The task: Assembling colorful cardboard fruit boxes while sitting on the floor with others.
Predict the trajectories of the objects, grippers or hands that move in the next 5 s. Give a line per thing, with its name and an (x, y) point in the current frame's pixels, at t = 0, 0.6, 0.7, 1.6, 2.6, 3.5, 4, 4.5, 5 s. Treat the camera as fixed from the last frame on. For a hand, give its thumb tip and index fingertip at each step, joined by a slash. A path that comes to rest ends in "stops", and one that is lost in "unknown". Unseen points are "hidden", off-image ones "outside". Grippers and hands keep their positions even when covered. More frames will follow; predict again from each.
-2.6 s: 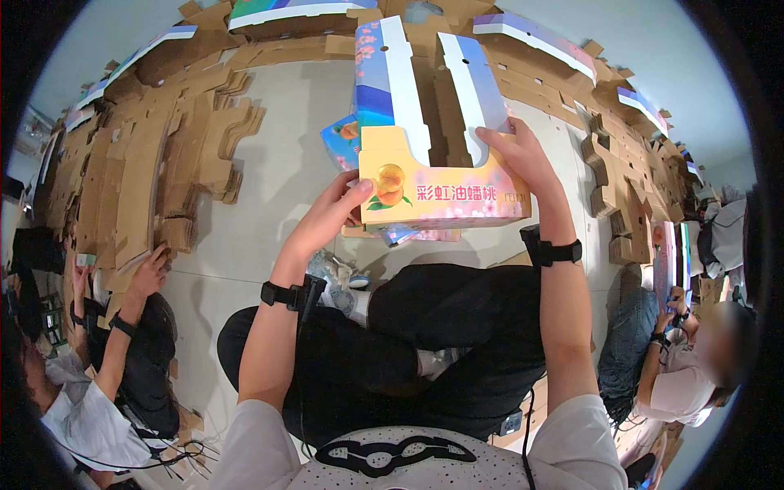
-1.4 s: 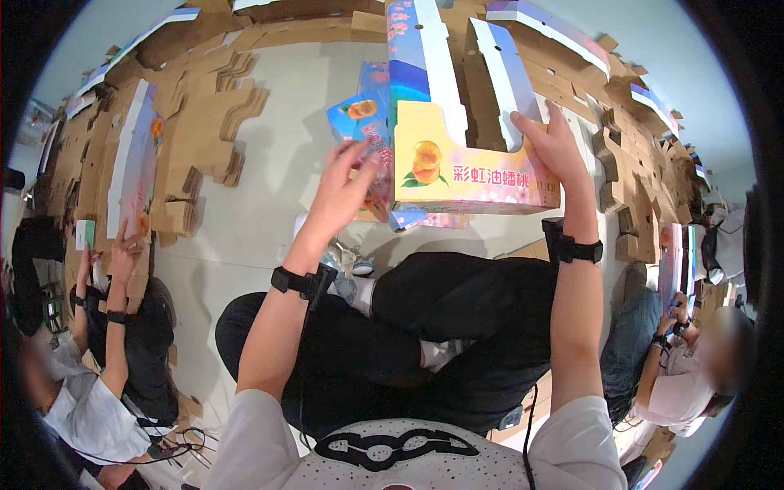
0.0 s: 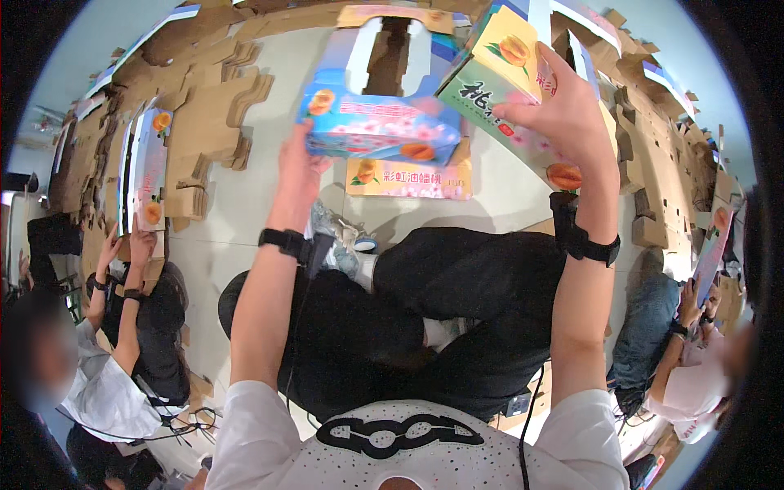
partly folded peach box with yellow end: (533, 86) (514, 102) (513, 96) (449, 84) (441, 85) (407, 98) stops
peach box with blue and yellow ends: (387, 88) (391, 104) (399, 107) (357, 113) (346, 117) (384, 191) (389, 186) hidden hidden
left hand: (308, 120)/(316, 124) (319, 154)/(326, 152) (330, 164)/(334, 160) (363, 151)/(348, 136) (319, 129)/(336, 120) (300, 124)/(327, 111) (326, 120)/(326, 102) (319, 128)/(338, 121) (307, 124)/(333, 116)
right hand: (503, 107)/(535, 60) (476, 122)/(512, 63) (481, 116)/(516, 59) (396, 167)/(427, 82) (504, 79)/(492, 94) (478, 78)/(465, 93) (473, 79)/(460, 93) (490, 63)/(465, 81) (473, 79)/(458, 93)

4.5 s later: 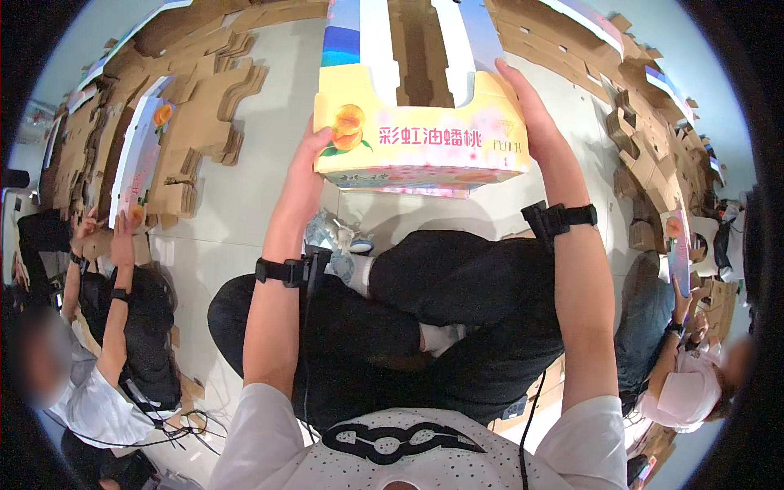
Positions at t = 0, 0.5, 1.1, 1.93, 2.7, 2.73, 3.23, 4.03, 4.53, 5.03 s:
partly folded peach box with yellow end: (420, 92) (427, 94) (426, 91) (459, 96) (463, 100) (462, 100) (453, 93) (459, 90) (461, 90) (466, 88)
left hand: (320, 123)/(339, 116) (306, 118)/(334, 110) (308, 121)/(333, 114) (339, 125)/(343, 109) (350, 136)/(350, 137) (350, 135)/(351, 137) (352, 133)/(354, 130) (353, 137)/(348, 132) stops
right hand: (502, 62)/(474, 80) (485, 78)/(466, 92) (500, 62)/(468, 85) (527, 76)/(510, 86) (392, 152)/(458, 74) (391, 152)/(458, 75) (398, 135)/(453, 70) (422, 115)/(472, 82) (417, 118)/(464, 91) (394, 156)/(436, 76)

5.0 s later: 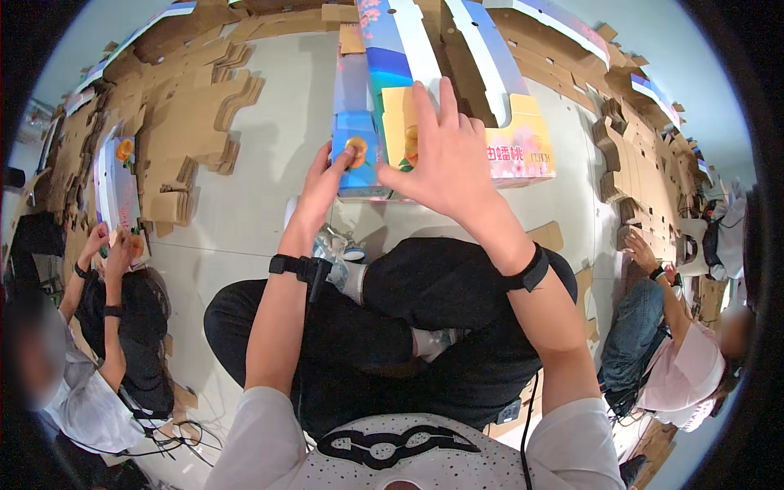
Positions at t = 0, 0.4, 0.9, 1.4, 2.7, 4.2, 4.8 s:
partly folded peach box with yellow end: (454, 98) (478, 105) (500, 114) (556, 109) (646, 207) stops
peach box with blue and yellow ends: (356, 119) (370, 123) (373, 125) (406, 117) (405, 114) (438, 102) (444, 102)
left hand: (351, 148)/(343, 142) (351, 148)/(340, 142) (350, 149)/(342, 141) (352, 148)/(343, 142) (346, 146)/(341, 145) (355, 174)/(338, 150) (356, 190)/(347, 156)
right hand: (387, 165)/(426, 89) (405, 144)/(470, 82) (413, 135)/(468, 84) (553, 138)/(578, 105) (399, 148)/(423, 104) (484, 161)/(483, 90) (482, 151)/(469, 97)

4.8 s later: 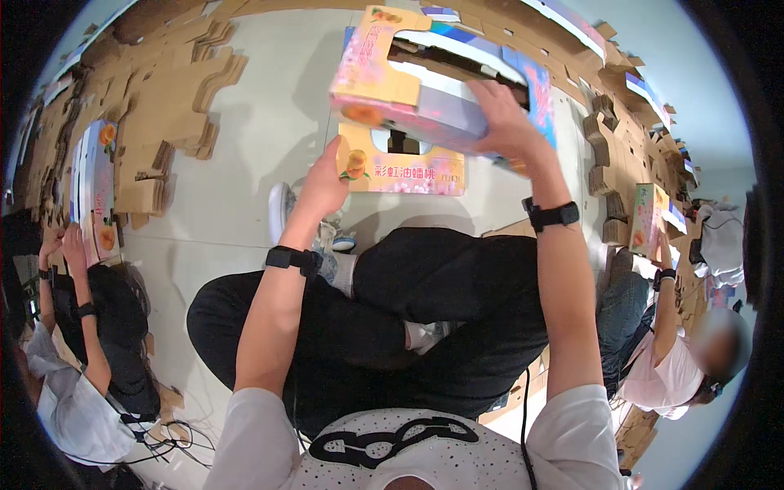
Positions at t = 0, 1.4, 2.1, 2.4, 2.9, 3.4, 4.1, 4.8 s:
peach box with blue and yellow ends: (443, 88) (437, 97) (427, 97) (406, 102) (404, 105) (401, 108) (404, 107) (409, 108)
left hand: (346, 176)/(336, 140) (316, 138)/(315, 138) (318, 126)/(323, 130) (315, 124)/(339, 127) (346, 132)/(344, 126) (339, 128)/(342, 125) (345, 128)/(348, 125) (346, 127)/(348, 125)
right hand: (480, 140)/(470, 85) (419, 171)/(417, 106) (428, 189)/(413, 120) (391, 180)/(387, 124) (445, 100)/(459, 112) (451, 108)/(457, 119) (391, 187)/(399, 121) (443, 113)/(469, 107)

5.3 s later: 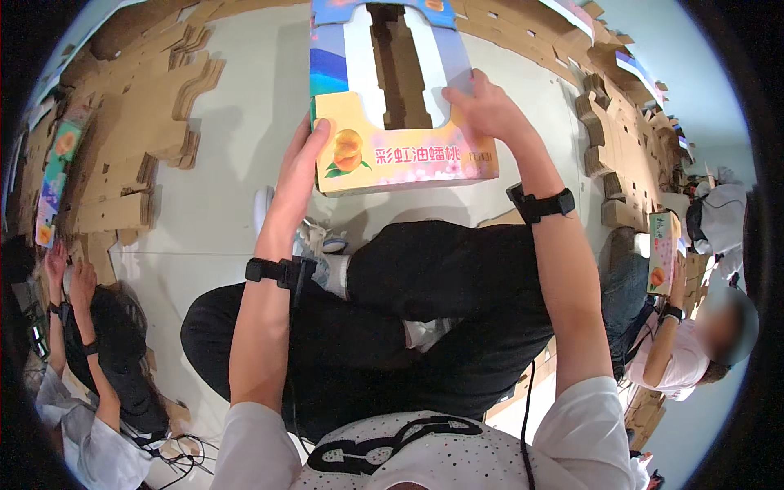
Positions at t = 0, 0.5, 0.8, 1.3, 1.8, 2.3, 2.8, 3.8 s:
peach box with blue and yellow ends: (398, 98) (392, 93) (398, 93) (367, 95) (374, 96) (385, 90) (397, 83) (407, 86)
left hand: (323, 120)/(327, 114) (322, 121)/(322, 127) (335, 129)/(333, 129) (279, 116)/(287, 116) (296, 116)/(288, 107) (315, 119)/(303, 107) (287, 113)/(290, 115) (253, 120)/(276, 127)
right hand: (441, 100)/(469, 78) (438, 101)/(467, 78) (438, 98)/(454, 100) (408, 115)/(417, 123) (420, 120)/(427, 122) (401, 149)/(413, 75) (429, 156)/(408, 108) (471, 159)/(464, 62)

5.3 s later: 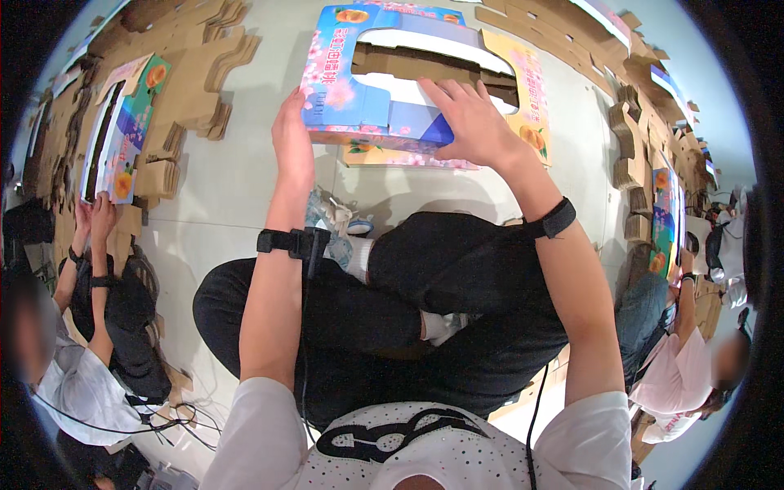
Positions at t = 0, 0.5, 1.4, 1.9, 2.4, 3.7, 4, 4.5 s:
peach box with blue and yellow ends: (424, 83) (429, 87) (409, 88) (411, 76) (413, 75) (393, 85) (402, 75) (461, 91)
left hand: (298, 94)/(305, 88) (335, 103)/(319, 96) (292, 98)/(311, 94) (324, 98)/(330, 93) (350, 106)/(339, 90) (278, 110)/(283, 108) (263, 113)/(270, 117) (278, 107)/(291, 110)
right hand: (438, 147)/(425, 82) (452, 137)/(437, 80) (418, 168)/(418, 100) (466, 155)/(449, 86) (459, 152)/(444, 94) (454, 132)/(416, 73) (437, 139)/(422, 74) (460, 160)/(477, 82)

